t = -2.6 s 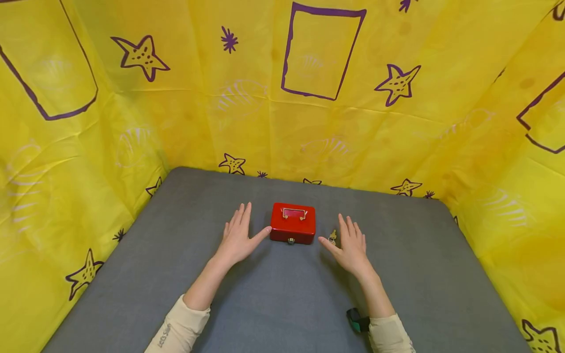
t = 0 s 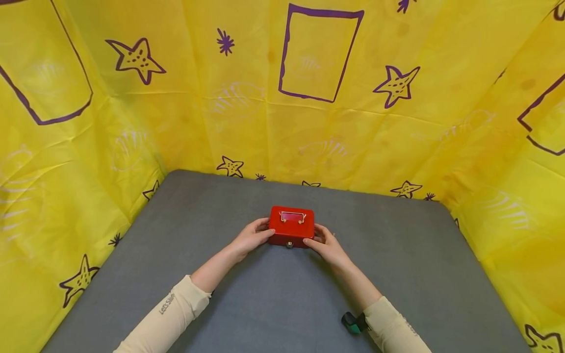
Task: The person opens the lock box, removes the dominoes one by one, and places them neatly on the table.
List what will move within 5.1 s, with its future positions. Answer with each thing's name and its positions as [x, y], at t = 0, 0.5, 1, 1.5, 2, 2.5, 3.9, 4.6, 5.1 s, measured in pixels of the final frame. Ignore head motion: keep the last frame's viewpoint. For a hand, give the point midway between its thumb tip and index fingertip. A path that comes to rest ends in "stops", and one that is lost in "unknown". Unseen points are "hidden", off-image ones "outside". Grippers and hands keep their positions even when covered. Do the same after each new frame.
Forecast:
right hand: [306, 234] [305, 234] [306, 237] [308, 237] [307, 234] [306, 231] [322, 230] [334, 243] [331, 244]

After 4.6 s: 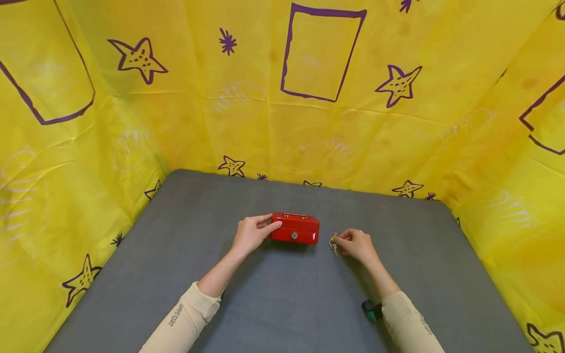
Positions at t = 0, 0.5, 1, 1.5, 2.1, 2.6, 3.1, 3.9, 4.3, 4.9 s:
small keys on a ring: [334, 244] [333, 242] [329, 238] [314, 244] [299, 246] [297, 246] [294, 245] [295, 243] stops
right hand: [336, 242] [333, 243] [327, 241] [316, 247] [298, 249] [295, 249] [294, 251] [293, 245] [292, 239] [292, 236]

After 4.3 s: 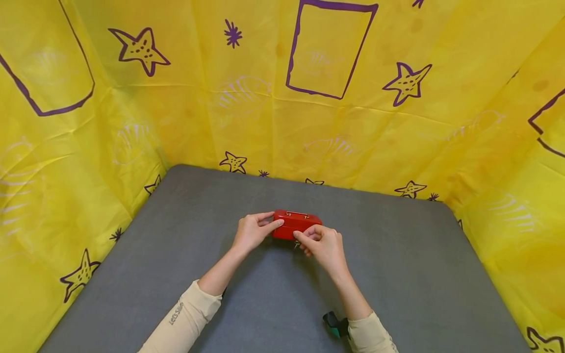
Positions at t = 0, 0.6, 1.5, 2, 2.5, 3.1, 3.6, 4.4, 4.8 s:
right hand: [295, 239] [295, 235] [305, 230] [315, 219] [314, 221] [314, 222] [310, 229] [310, 228] [303, 229]

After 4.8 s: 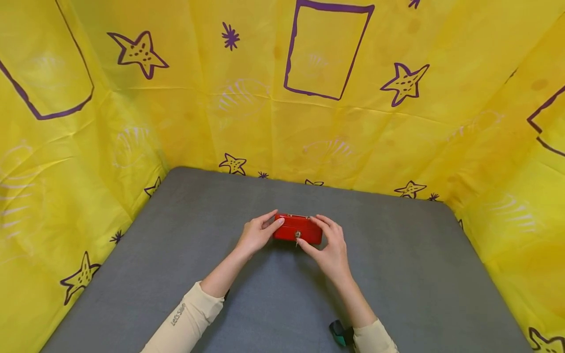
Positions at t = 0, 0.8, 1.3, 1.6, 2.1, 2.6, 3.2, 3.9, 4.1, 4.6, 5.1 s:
red metal lock box: [298, 229] [298, 229] [298, 230] [298, 230] [298, 235] [302, 240] stops
small keys on a ring: [298, 238] [297, 237] [297, 237] [297, 240] [298, 250] [300, 263] [300, 268] stops
left hand: [277, 217] [277, 217] [276, 218] [275, 220] [278, 230] [281, 240] stops
right hand: [302, 230] [294, 239] [295, 238] [314, 225] [317, 233] [319, 242] [319, 247] [315, 244] stops

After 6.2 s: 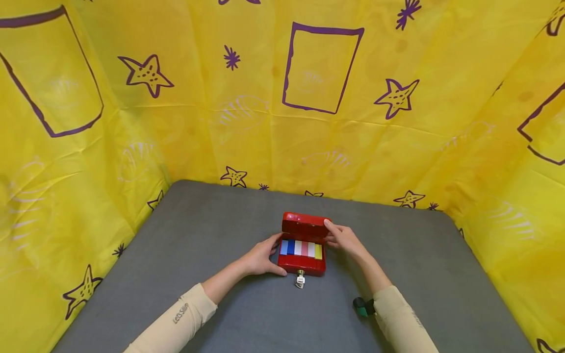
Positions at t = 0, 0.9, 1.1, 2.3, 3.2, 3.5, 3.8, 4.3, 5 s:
left hand: [283, 254] [282, 254] [282, 254] [291, 244] [318, 263] stops
right hand: [322, 227] [321, 227] [322, 233] [320, 247] stops

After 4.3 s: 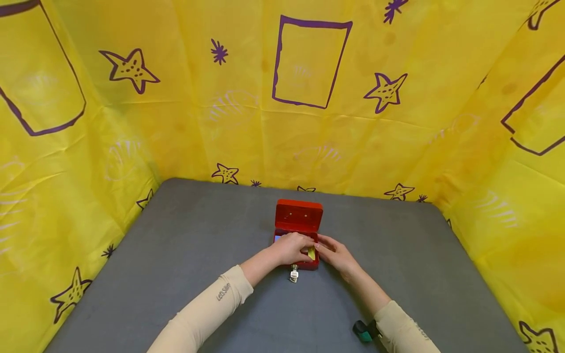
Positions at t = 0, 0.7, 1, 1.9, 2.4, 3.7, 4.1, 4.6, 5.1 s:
yellow domino: [312, 253] [312, 254] [311, 253] [303, 245] [286, 235] [262, 237] [262, 241] [264, 245] [265, 246]
left hand: [313, 257] [312, 258] [312, 258] [302, 246] [284, 237] [260, 239] [261, 243] [263, 246] [264, 247]

